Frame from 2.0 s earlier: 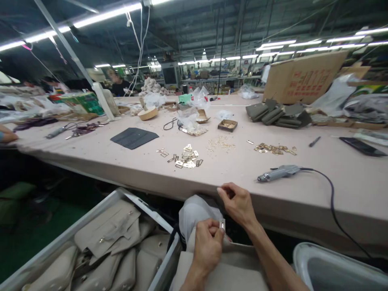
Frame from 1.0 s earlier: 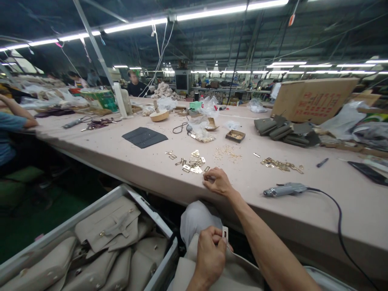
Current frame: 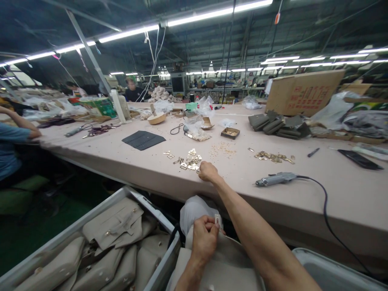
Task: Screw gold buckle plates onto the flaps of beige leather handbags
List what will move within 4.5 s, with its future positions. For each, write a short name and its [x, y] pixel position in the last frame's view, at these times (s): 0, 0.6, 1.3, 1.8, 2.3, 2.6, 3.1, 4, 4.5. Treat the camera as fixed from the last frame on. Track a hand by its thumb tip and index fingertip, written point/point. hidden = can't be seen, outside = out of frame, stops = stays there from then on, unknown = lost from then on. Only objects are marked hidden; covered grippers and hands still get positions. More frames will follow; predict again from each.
beige leather handbag: [223, 267] [224, 290] outside outside outside outside outside outside outside
gold buckle plate: [206, 183] [221, 208] [224, 226] [223, 227] [224, 229] [223, 229] [222, 227] [223, 230] [224, 232]
left hand: [219, 222]/[219, 224] [222, 226]/[221, 227] [223, 232]/[229, 224] [221, 231]/[227, 221] [221, 234]/[230, 228] [221, 234]/[230, 228] [222, 234]/[227, 223] [223, 235]/[228, 228] [226, 241]/[229, 236]
right hand: [202, 175]/[200, 172] [222, 205]/[220, 200] [225, 218]/[225, 218] [225, 221]/[224, 221] [225, 223]/[224, 222] [224, 223]/[224, 223] [226, 226]/[222, 222] [225, 226]/[222, 223] [227, 230]/[223, 225]

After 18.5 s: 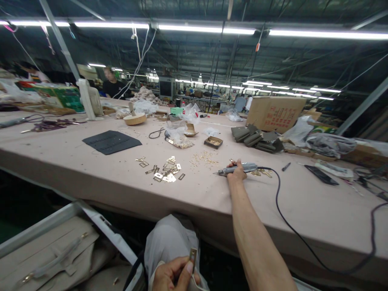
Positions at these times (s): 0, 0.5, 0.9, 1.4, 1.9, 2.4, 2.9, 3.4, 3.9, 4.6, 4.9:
gold buckle plate: hidden hidden [193, 255] [194, 257] [193, 262] [193, 264] [194, 265] [195, 264] stops
grey electric screwdriver: [238, 169] [238, 169] [241, 174] [245, 221] [243, 237] [240, 239] [239, 239] [237, 242] [239, 244] [241, 236] [240, 236]
right hand: [241, 158]/[237, 163] [241, 158]/[238, 164] [244, 161]/[239, 166] [243, 204]/[241, 210] [233, 217]/[235, 222] [229, 219]/[232, 224] [226, 220]/[229, 223] [222, 225]/[223, 228] [223, 227]/[223, 230] [236, 216]/[235, 222] [235, 216]/[234, 222]

